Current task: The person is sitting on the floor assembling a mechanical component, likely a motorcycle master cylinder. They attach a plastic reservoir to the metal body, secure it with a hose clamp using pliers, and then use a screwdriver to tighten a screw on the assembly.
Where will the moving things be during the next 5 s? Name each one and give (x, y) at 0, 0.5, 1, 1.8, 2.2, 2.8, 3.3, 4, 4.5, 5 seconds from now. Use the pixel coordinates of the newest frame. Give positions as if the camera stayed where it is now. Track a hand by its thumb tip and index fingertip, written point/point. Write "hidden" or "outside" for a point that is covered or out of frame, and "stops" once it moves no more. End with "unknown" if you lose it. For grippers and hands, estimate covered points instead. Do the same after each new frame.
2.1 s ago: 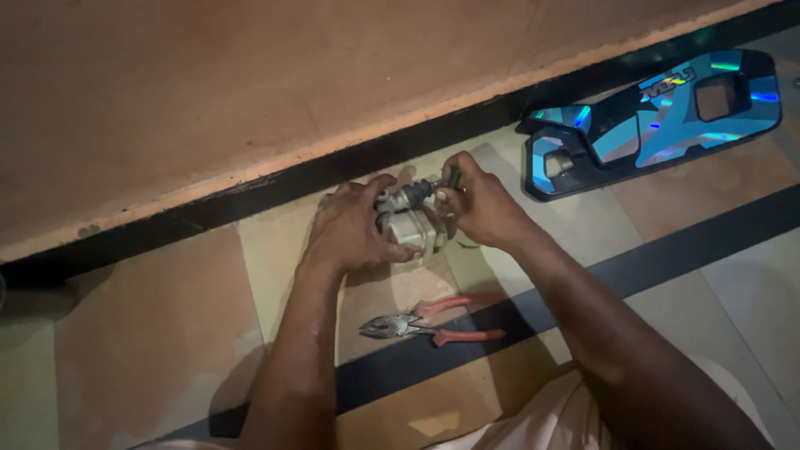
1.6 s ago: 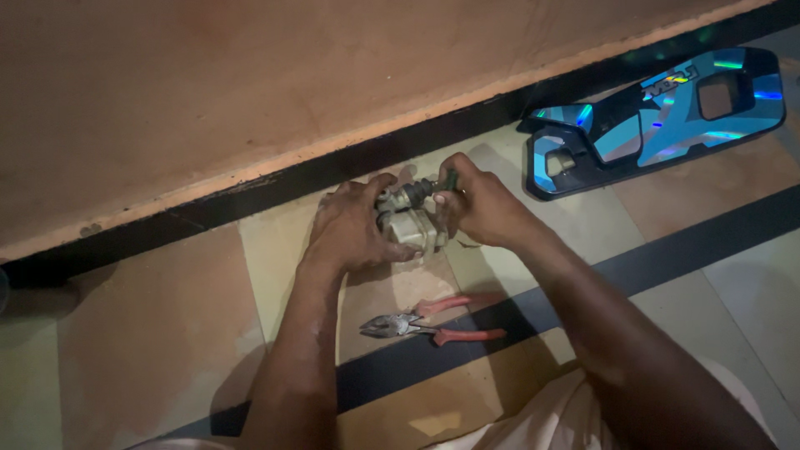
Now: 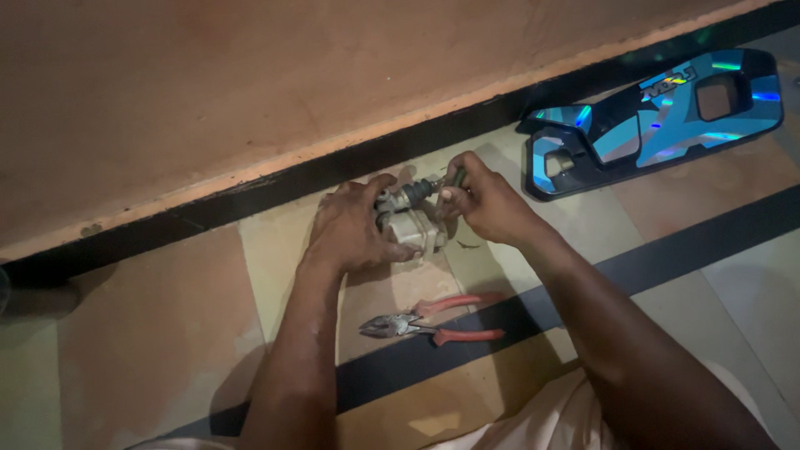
small green-handled screwdriver: (456, 181) (459, 180) (458, 180) (456, 180) (453, 182) (462, 186) (443, 193) (466, 186) (448, 190) (462, 187)
right hand: (441, 188)/(449, 176) (446, 188)/(451, 178) (446, 187)/(448, 181) (443, 190)/(447, 180) (442, 199)/(444, 182) (452, 197)/(455, 184) (448, 212)/(446, 195) (457, 196)/(460, 187) (450, 203)/(453, 191) (458, 196)/(459, 191)

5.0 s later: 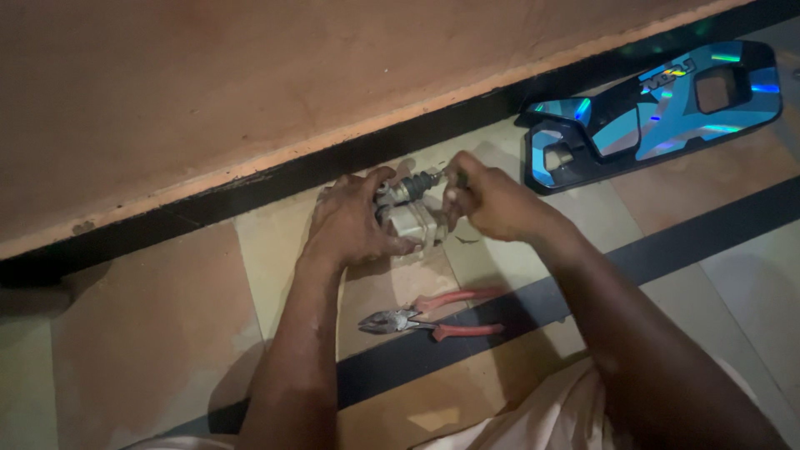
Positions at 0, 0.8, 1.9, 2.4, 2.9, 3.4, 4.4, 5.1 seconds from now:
metal master cylinder with plastic reservoir: (401, 206) (402, 206) (402, 206) (402, 206) (402, 207) (400, 207) (425, 199) (411, 200)
small green-handled screwdriver: (459, 183) (446, 185) (459, 194) (463, 182) (468, 185) (459, 188) (471, 170) (520, 130)
left hand: (409, 254)/(390, 172) (410, 253)/(389, 170) (407, 252)/(388, 169) (409, 252)/(388, 171) (407, 254)/(389, 175) (408, 253)/(388, 173) (425, 227)/(404, 177) (442, 210)/(407, 168)
right hand: (454, 192)/(455, 186) (441, 200)/(450, 182) (445, 209)/(454, 182) (449, 195)/(464, 169) (448, 196)/(462, 177) (442, 198)/(455, 176) (455, 174)/(450, 165) (506, 132)/(505, 130)

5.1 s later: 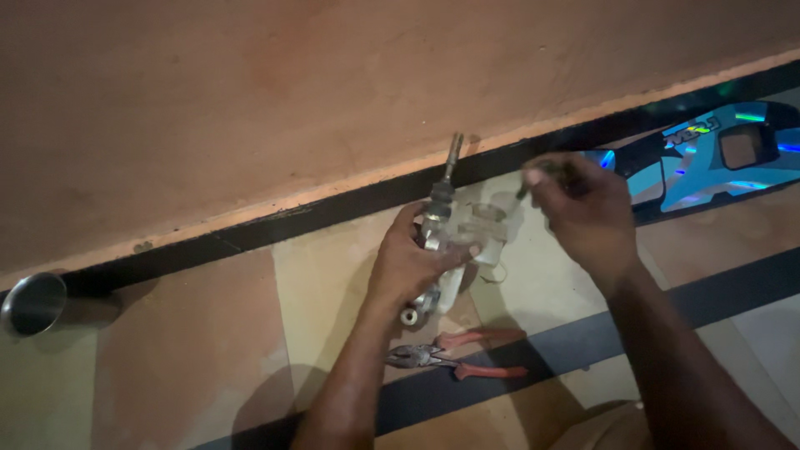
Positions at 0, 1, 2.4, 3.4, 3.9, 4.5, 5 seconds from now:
metal master cylinder with plastic reservoir: (442, 240) (455, 250) (455, 259) stops
small green-handled screwdriver: (548, 179) (493, 224) (482, 237) (479, 238) (479, 234) (479, 233) (485, 229)
left hand: (472, 252)/(438, 209) (482, 249)/(454, 198) (464, 275)/(452, 208) (474, 255)/(436, 220) (471, 264)/(427, 216) (461, 260)/(420, 213) (464, 260)/(431, 216)
right hand: (534, 181)/(533, 178) (480, 227)/(468, 217) (470, 236)/(474, 237) (464, 243)/(464, 239) (462, 241)/(461, 234) (461, 239)/(453, 230) (467, 236)/(456, 228)

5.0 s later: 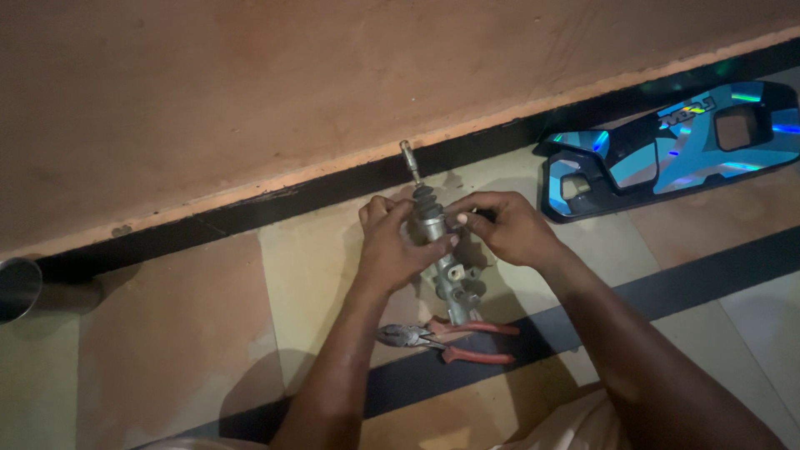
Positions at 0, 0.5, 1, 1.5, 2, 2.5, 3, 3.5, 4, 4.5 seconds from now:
metal master cylinder with plastic reservoir: (441, 250) (442, 250) (448, 254) (446, 251) (444, 249) (447, 253) (449, 248) (448, 246) (444, 239) (478, 230)
left hand: (453, 245)/(420, 200) (449, 247)/(428, 204) (454, 249)/(414, 208) (437, 237)/(405, 214) (424, 238)/(409, 219) (443, 242)/(420, 224) (451, 246)/(429, 216) (452, 248)/(434, 213) (468, 247)/(434, 212) (517, 257)/(469, 185)
right hand: (457, 220)/(445, 213) (457, 220)/(444, 213) (455, 220)/(444, 214) (464, 218)/(450, 211) (459, 218)/(451, 212) (465, 223)/(458, 219) (465, 223)/(457, 221) (459, 221)/(460, 216) (454, 213)/(452, 203) (507, 218)/(474, 215)

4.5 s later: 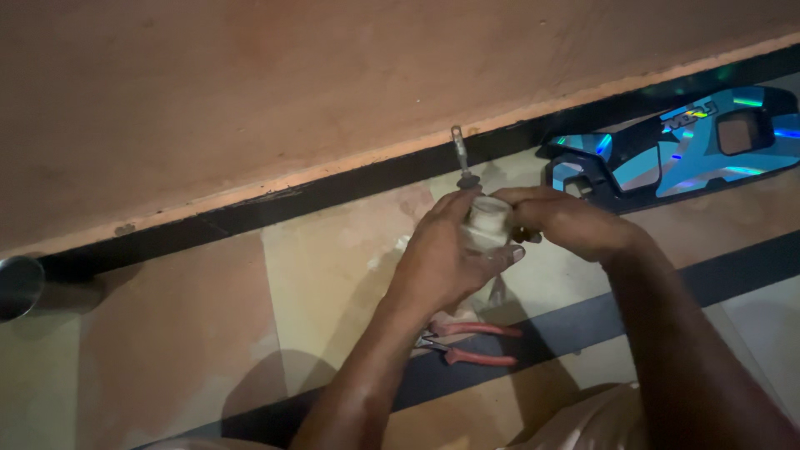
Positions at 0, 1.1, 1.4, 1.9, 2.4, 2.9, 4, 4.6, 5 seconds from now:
metal master cylinder with plastic reservoir: (482, 230) (452, 249) (455, 247) (436, 241) (432, 236) (430, 228) (434, 236) (441, 233) (442, 230)
small green-handled screwdriver: hidden (475, 216) (493, 212) (484, 209) (477, 212) hidden hidden hidden hidden
left hand: (522, 258)/(474, 185) (465, 242)/(452, 216) (475, 246)/(440, 221) (463, 231)/(436, 211) (451, 239)/(433, 195) (451, 238)/(440, 192) (461, 233)/(451, 210) (457, 230)/(440, 193) (460, 232)/(447, 193)
right hand: (511, 218)/(478, 215) (494, 208)/(473, 208) (474, 227)/(475, 226) (464, 210)/(460, 204) (463, 212)/(452, 202) (472, 220)/(455, 191) (466, 212)/(455, 197) stops

